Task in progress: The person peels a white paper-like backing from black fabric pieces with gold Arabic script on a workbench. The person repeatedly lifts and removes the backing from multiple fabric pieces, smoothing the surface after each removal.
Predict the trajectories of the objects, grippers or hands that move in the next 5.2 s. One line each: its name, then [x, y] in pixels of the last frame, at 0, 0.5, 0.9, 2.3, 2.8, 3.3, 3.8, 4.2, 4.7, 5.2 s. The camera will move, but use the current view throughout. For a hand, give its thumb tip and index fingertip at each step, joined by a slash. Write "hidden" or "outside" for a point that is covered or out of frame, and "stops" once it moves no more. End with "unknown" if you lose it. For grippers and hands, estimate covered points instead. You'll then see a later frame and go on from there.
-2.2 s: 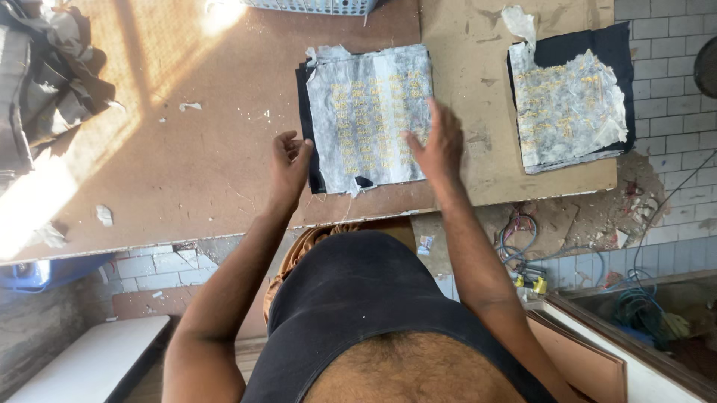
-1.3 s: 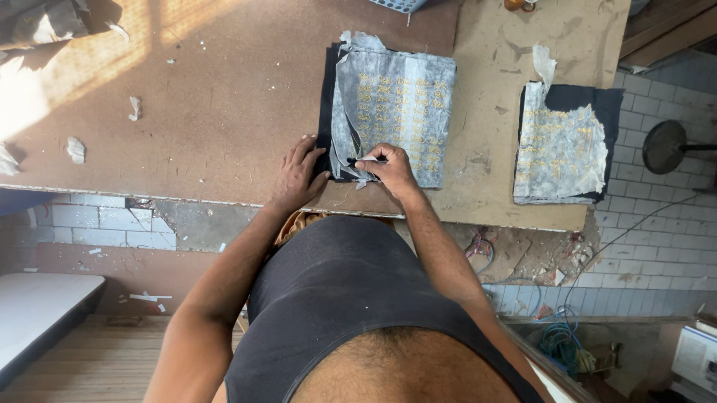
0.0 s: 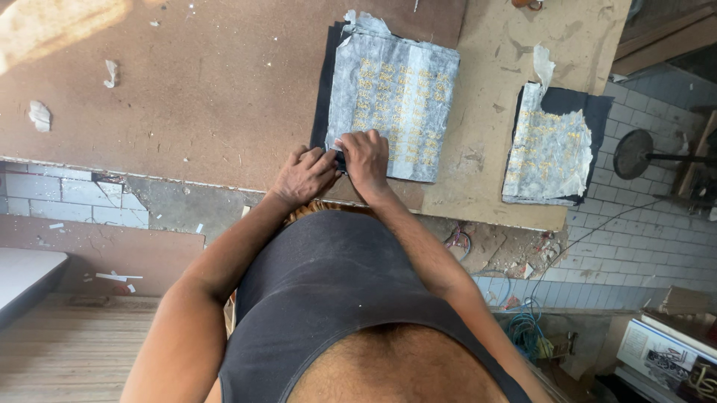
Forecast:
black fabric piece with gold script: [392, 107] [385, 105] [387, 107] [385, 99] [381, 104] [377, 103] [380, 79] [374, 90] [378, 81] [380, 83]
wad of torn white backing: hidden hidden hidden hidden [432, 143] [484, 144] [361, 119] [398, 56] [337, 133] [351, 100]
left hand: [334, 180]/[336, 168] [340, 176]/[328, 171] [360, 168]/[359, 152] [357, 160]/[365, 134] [356, 161]/[360, 137] [350, 161]/[353, 138] [337, 154]/[333, 140] [341, 163]/[336, 139] [344, 170]/[338, 145] [342, 167]/[339, 145]
right hand: [339, 144]/[345, 143] [377, 113]/[396, 103] [373, 163]/[386, 154] [410, 147]/[418, 147] [426, 156]/[439, 145] [485, 149]/[487, 141] [350, 129]/[362, 96] [383, 60]/[390, 49] [339, 117]/[339, 117] [344, 104]/[350, 84]

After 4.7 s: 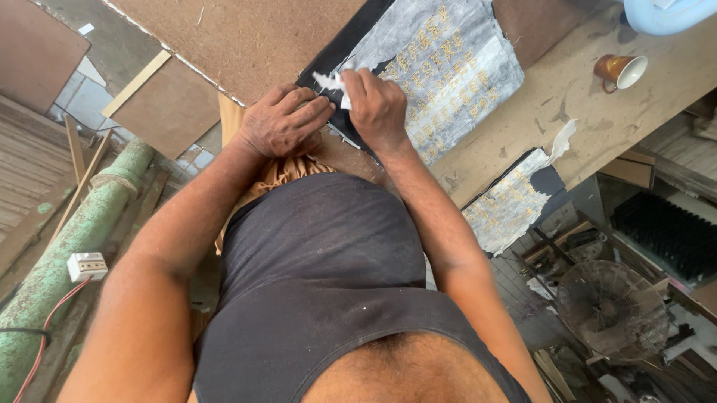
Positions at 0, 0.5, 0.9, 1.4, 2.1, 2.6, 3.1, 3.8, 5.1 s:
black fabric piece with gold script: [426, 76] [426, 83] [419, 82] [419, 81] [418, 77] [409, 80] [412, 86] [410, 86] [412, 79]
wad of torn white backing: [338, 90] [384, 70] [457, 8] [409, 42] [338, 93] [407, 29] [403, 24] [397, 18] hidden
left hand: [318, 137]/[332, 107] [319, 133]/[332, 107] [319, 131]/[334, 107] [317, 131]/[333, 107] [314, 138]/[323, 108] [311, 133]/[321, 105] [311, 135]/[324, 106] [310, 137]/[323, 108] [321, 119]/[324, 98]
right hand: [354, 73]/[354, 73] [372, 67]/[396, 52] outside outside [348, 78]/[335, 78] [380, 32]/[414, 14] unknown

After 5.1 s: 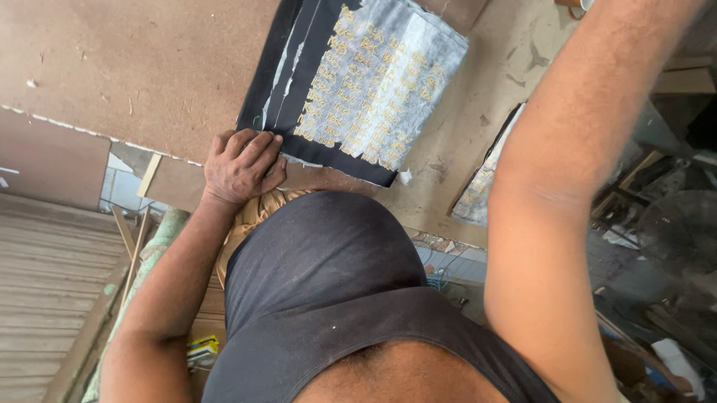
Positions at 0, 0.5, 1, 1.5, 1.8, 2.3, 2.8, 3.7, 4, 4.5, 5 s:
black fabric piece with gold script: [364, 87] [360, 105] stops
torn white backing scrap: hidden hidden hidden [416, 41] [459, 100] [466, 98] [396, 61] hidden hidden hidden hidden
small white backing scrap: hidden hidden hidden hidden hidden hidden hidden hidden [439, 55] [438, 35] hidden
left hand: [284, 159]/[279, 141] [397, 82]/[364, 5] [397, 86]/[361, 2] [393, 86]/[363, 5] [392, 90]/[368, 9] [393, 86]/[374, 5] [385, 82]/outside [380, 85]/outside [381, 87]/[351, 0] [382, 83]/outside [385, 90]/outside

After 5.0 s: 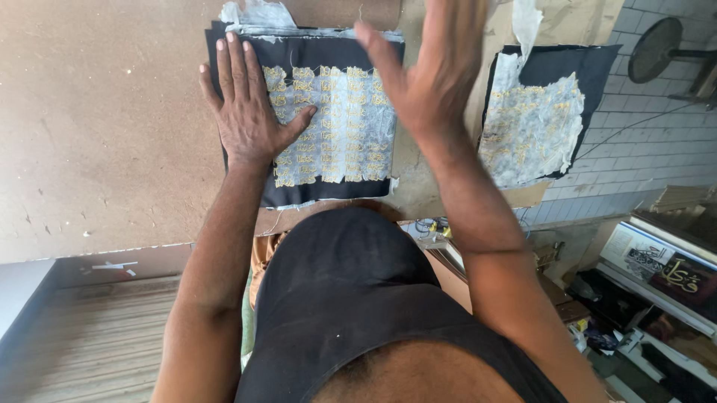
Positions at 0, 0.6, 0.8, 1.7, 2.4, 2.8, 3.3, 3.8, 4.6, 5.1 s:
black fabric piece with gold script: [319, 121] [319, 121] [319, 121] [319, 121] [319, 121] [345, 66] [266, 74] [266, 88] [241, 68] [239, 69]
stack of black fabric with white backing: [314, 119] [314, 119] [314, 119] [314, 119] [314, 119] [336, 59] [273, 62] [263, 73] [279, 53] [279, 53]
left hand: [314, 110]/[245, 48] [353, 115]/[319, 55] [364, 111]/[323, 48] [348, 176]/[351, 166] [249, 147]/[201, 103] [218, 146]/[201, 116] [122, 164]/[203, 150] [148, 172]/[121, 153] [201, 187]/[183, 165] [204, 186]/[187, 162]

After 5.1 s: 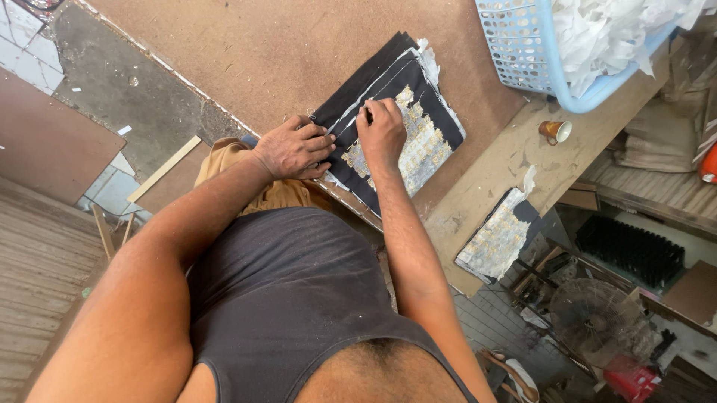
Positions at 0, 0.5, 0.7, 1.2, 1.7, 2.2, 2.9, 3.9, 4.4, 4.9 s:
black fabric piece with gold script: [401, 134] [395, 139] [400, 139] [396, 143] [404, 153] [450, 207] [443, 223] [462, 232] stops
stack of black fabric with white backing: [392, 128] [392, 128] [392, 128] [392, 128] [392, 128] [392, 128] [388, 149] [408, 162] stops
left hand: [328, 169]/[329, 148] [326, 169]/[331, 150] [321, 161]/[333, 144] [315, 151]/[324, 141] [387, 159]/[376, 140] [459, 263]/[480, 248] [369, 177]/[371, 153] [371, 165]/[366, 150] [383, 197]/[371, 189] [366, 188]/[359, 188]
right hand: [362, 113]/[367, 108] [413, 84]/[430, 58] [343, 145]/[360, 129] [355, 167]/[358, 165] [388, 206]/[392, 203] [477, 235]/[478, 224] [485, 255]/[489, 258] [379, 199]/[382, 197] [373, 200]/[384, 203] [392, 190]/[390, 193]

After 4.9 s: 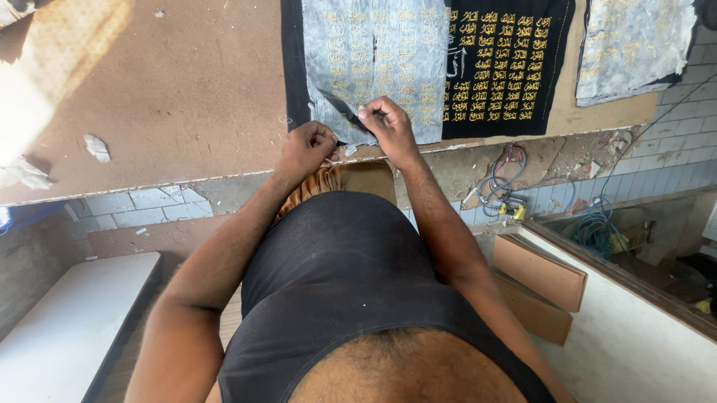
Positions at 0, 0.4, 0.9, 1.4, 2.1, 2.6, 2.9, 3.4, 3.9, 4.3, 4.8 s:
stack of black fabric with white backing: [367, 69] [368, 71] [369, 75] [370, 69] [370, 69] [370, 69] [370, 69] [370, 69] [370, 69] [365, 50] [357, 35]
torn white backing strip: hidden hidden hidden hidden hidden [426, 123] [381, 138] [429, 125] [489, 131] [427, 117] hidden
left hand: [333, 136]/[331, 139] [337, 135]/[331, 136] [328, 144]/[322, 133] [353, 134]/[350, 95] [371, 134]/[365, 82] [367, 134]/[369, 84] [370, 133]/[370, 86] [370, 132]/[372, 84] [371, 132]/[373, 82] [344, 147]/[341, 129] [334, 145]/[327, 130]
right hand: [357, 116]/[360, 118] [345, 125]/[347, 124] [361, 106]/[363, 105] [360, 137]/[362, 129] [375, 140]/[392, 132] [417, 131]/[427, 124] [381, 138]/[390, 133] [407, 134]/[439, 120] [503, 124]/[512, 119] [437, 100]/[429, 92] [322, 110]/[314, 87]

